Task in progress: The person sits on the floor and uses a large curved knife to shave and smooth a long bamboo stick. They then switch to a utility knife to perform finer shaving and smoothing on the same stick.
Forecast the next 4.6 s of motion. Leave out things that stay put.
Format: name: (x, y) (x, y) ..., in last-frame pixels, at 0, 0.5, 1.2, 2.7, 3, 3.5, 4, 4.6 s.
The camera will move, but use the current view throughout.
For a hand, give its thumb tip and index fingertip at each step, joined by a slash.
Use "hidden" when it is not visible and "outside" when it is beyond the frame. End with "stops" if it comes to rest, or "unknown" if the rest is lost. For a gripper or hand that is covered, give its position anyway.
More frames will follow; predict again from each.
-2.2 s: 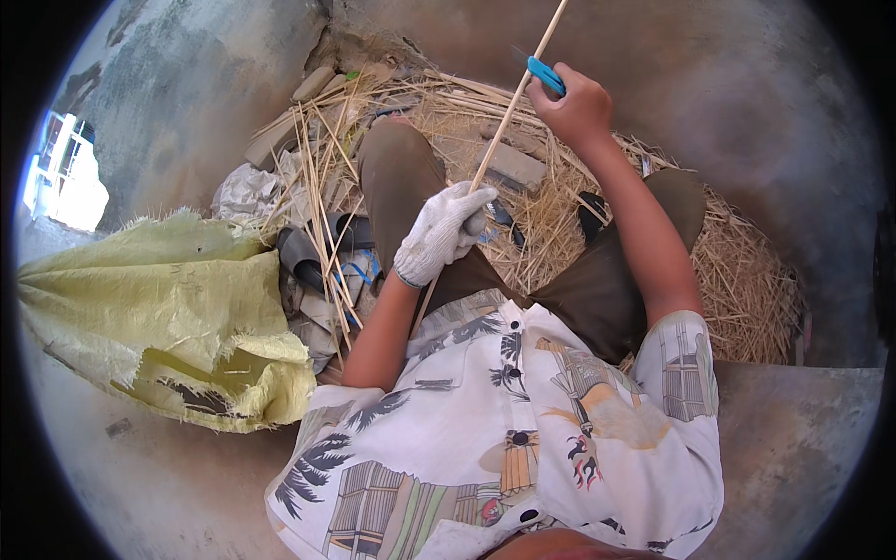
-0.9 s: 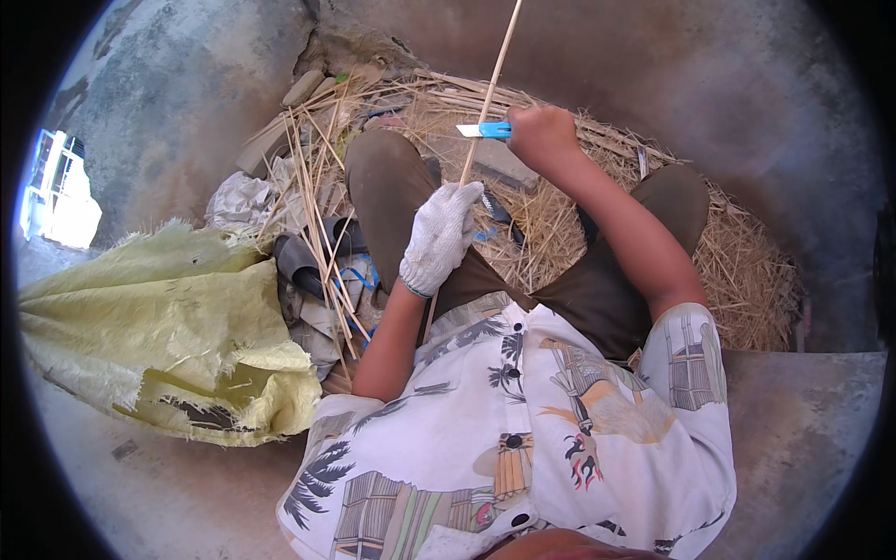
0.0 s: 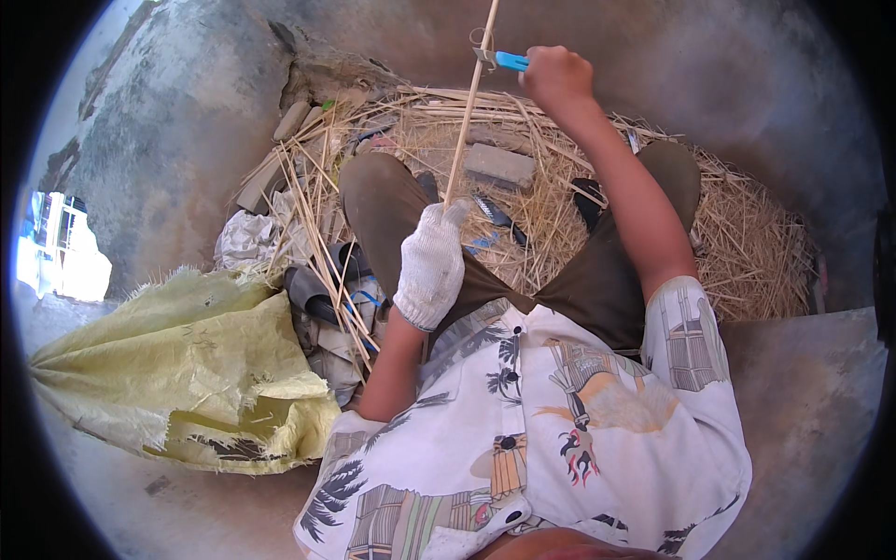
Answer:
long bamboo stick: (469, 106) (550, 105) (606, 111) (581, 118) (590, 134) (622, 169) (595, 162) (576, 127)
blue utility knife: (517, 62) (613, 13) (720, 63) (637, 73) (656, 66) (738, 58) (765, 96) (603, 150)
left hand: (451, 228)/(463, 208) (491, 253)/(503, 237) (543, 208)/(537, 231) (492, 284)/(512, 256) (490, 310)/(503, 284) (473, 340)/(490, 321) (466, 349)/(480, 327) (516, 288)/(517, 269)
right hand: (526, 74)/(529, 75) (621, 32)/(624, 38) (703, 59)/(708, 75) (646, 81)/(650, 80) (658, 79)/(667, 83) (739, 71)/(742, 76) (752, 96)/(756, 103) (608, 138)/(615, 145)

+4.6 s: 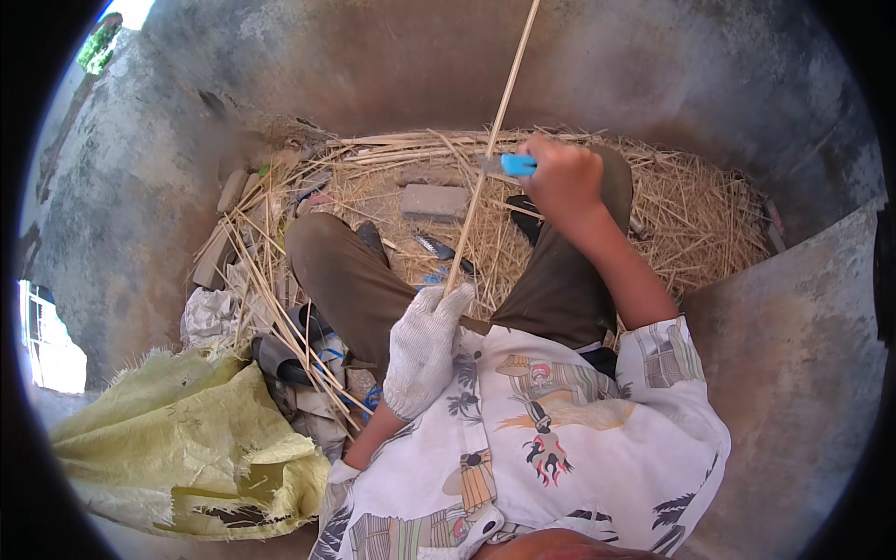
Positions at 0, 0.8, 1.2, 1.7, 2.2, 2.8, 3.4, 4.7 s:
long bamboo stick: (490, 151) (533, 148) (547, 154) (562, 146) (552, 144) (551, 148) (513, 143) (531, 147)
blue utility knife: (521, 165) (567, 129) (599, 96) (622, 74) (611, 74) (628, 33) (552, 103) (637, 12)
left hand: (464, 313)/(462, 296) (460, 335)/(476, 307) (464, 348)/(480, 315) (464, 351)/(480, 325) (456, 359)/(469, 336) (451, 365)/(463, 347) (460, 346)/(471, 308) (432, 379)/(444, 351)
right hand: (524, 153)/(531, 158) (567, 131)/(572, 129) (605, 106)/(613, 104) (630, 83)/(637, 86) (618, 80)/(630, 83) (632, 41)/(643, 43) (557, 102)/(565, 108) (631, 27)/(635, 33)

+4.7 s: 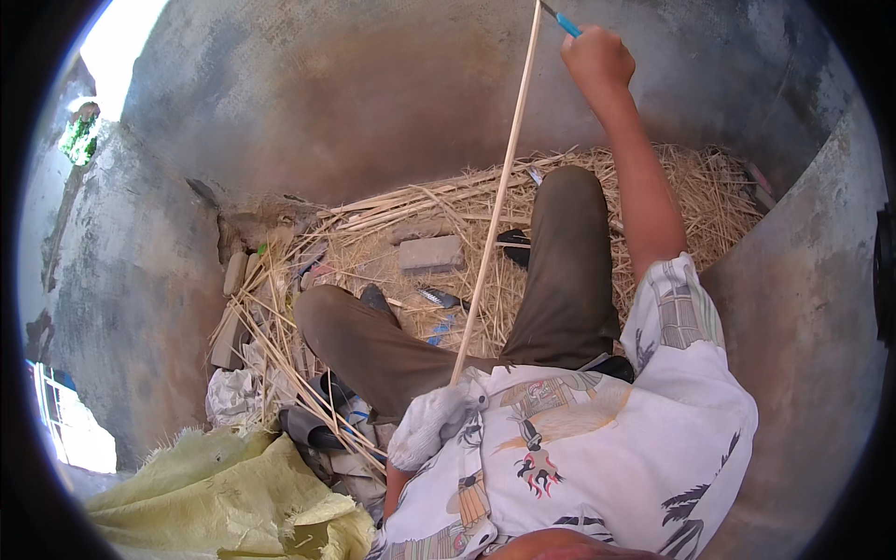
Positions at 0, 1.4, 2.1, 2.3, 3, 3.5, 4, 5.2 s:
long bamboo stick: (503, 185) (523, 197) (527, 187) (548, 189) (425, 195) (435, 207) (448, 213) (450, 226)
blue utility knife: (568, 27) (577, 54) (581, 84) (630, 20) (569, 169) (591, 128) (584, 122) (524, 194)
left hand: (455, 421)/(462, 393) (470, 417)/(475, 394) (464, 423)/(479, 393) (468, 423)/(479, 399) (432, 356)/(437, 390) (440, 354)/(441, 388) (445, 356)/(445, 387) (448, 353)/(454, 378)
right hand: (567, 43)/(572, 47) (574, 71)/(583, 76) (573, 81)/(587, 76) (632, 35)/(637, 40) (564, 162)/(551, 169) (581, 135)/(572, 143) (587, 145)/(577, 163) (501, 210)/(513, 214)

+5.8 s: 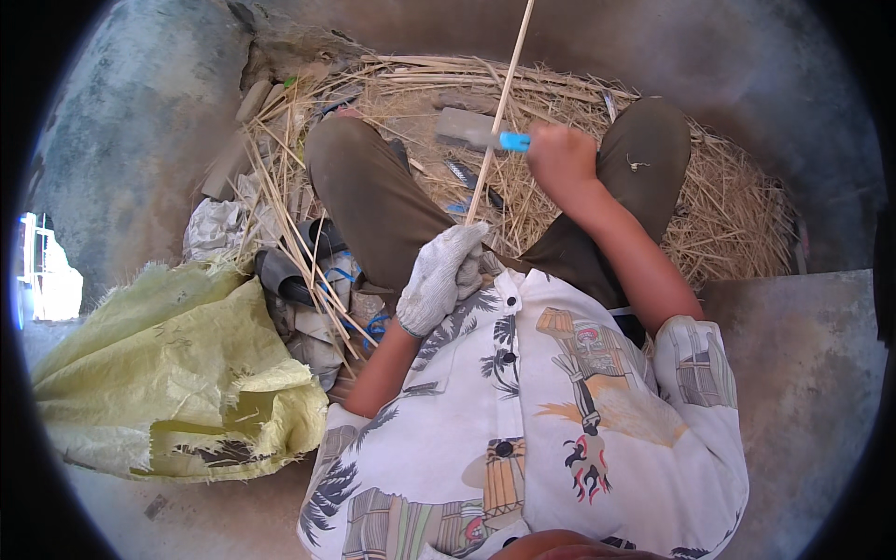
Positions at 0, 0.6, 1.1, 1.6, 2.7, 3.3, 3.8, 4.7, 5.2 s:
long bamboo stick: (498, 119) (508, 114) (512, 101) (531, 77) (592, 109) (537, 70) (522, 66) (555, 82) (576, 85)
blue utility knife: (517, 141) (541, 111) (530, 111) (555, 73) hidden (544, 128) (535, 117) (598, 61) (662, 15)
left hand: (474, 232)/(477, 256) (478, 266)/(487, 244) (477, 267)/(487, 239) (473, 287)/(475, 276) (470, 305)/(482, 284) (489, 261)/(496, 250) (481, 251)/(488, 219) (487, 271)/(496, 240) (486, 286)/(491, 260)
right hand: (539, 139)/(542, 144) (558, 125)/(562, 129) (555, 115)/(558, 117) (581, 73)/(584, 72) (712, 0)/(715, 4) (566, 120)/(572, 120) (561, 106)/(564, 109) (618, 71)/(620, 76) (671, 42)/(669, 46)

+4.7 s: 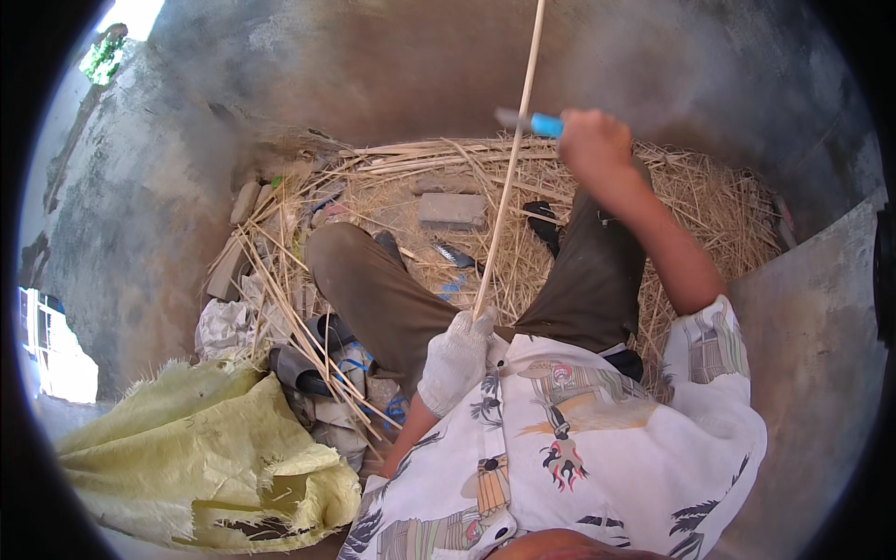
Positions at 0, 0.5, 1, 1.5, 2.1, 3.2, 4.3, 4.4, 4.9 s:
long bamboo stick: (514, 157) (533, 154) (530, 151) (526, 148) (483, 181) (499, 202) (534, 209) (522, 207) (466, 213)
blue utility knife: (547, 126) (592, 62) (564, 96) (557, 94) (503, 240) (521, 238) (605, 83) (603, 79) (499, 241)
left hand: (486, 341)/(489, 313) (488, 355)/(488, 331) unknown
right hand: (567, 130)/(570, 134) (608, 86)/(607, 90) (591, 107)/(592, 112) (586, 93)/(588, 94) (521, 231)/(524, 227) (533, 233)/(537, 233) (585, 110)/(592, 112) (588, 106)/(594, 107) (514, 224)/(519, 227)

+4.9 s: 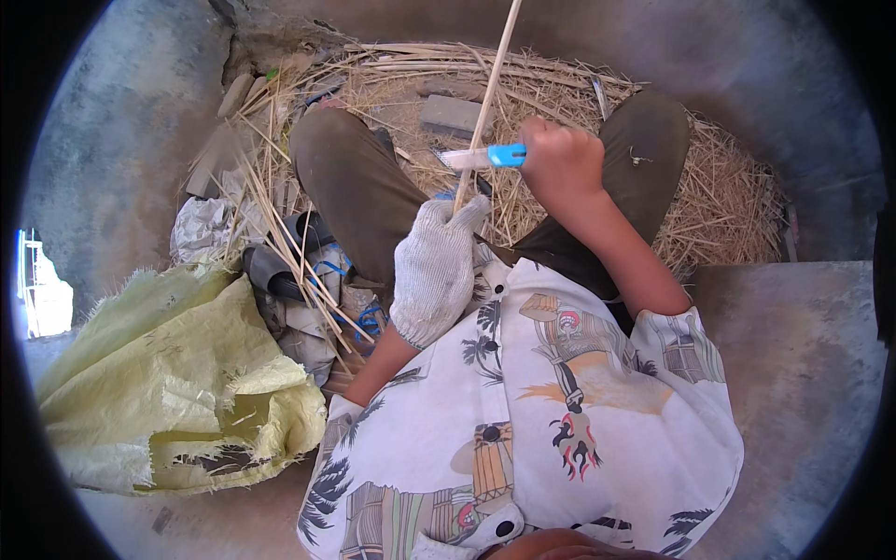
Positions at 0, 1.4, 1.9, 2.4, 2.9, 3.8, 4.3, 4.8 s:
long bamboo stick: (483, 115) (531, 118) (402, 110) (307, 27) (301, 22) (332, 3) outside outside
blue utility knife: (507, 155) (644, 16) (507, 128) (475, 161) stops
large curved knife: (602, 99) (602, 99) (602, 99) (602, 99) (612, 118) outside (472, 47) (469, 51)
left hand: (474, 238)/(477, 211) (475, 263)/(479, 238) (432, 86)/(414, 67) (264, 94)/(262, 112) (235, 119)/(234, 150) outside outside outside
right hand: (534, 138)/(538, 142) (641, 39)/(643, 43) (512, 108)/(534, 96) (658, 122)/(660, 133) (612, 165)/(619, 168) outside/(612, 18) (477, 96)/(500, 109) (477, 99)/(488, 110)

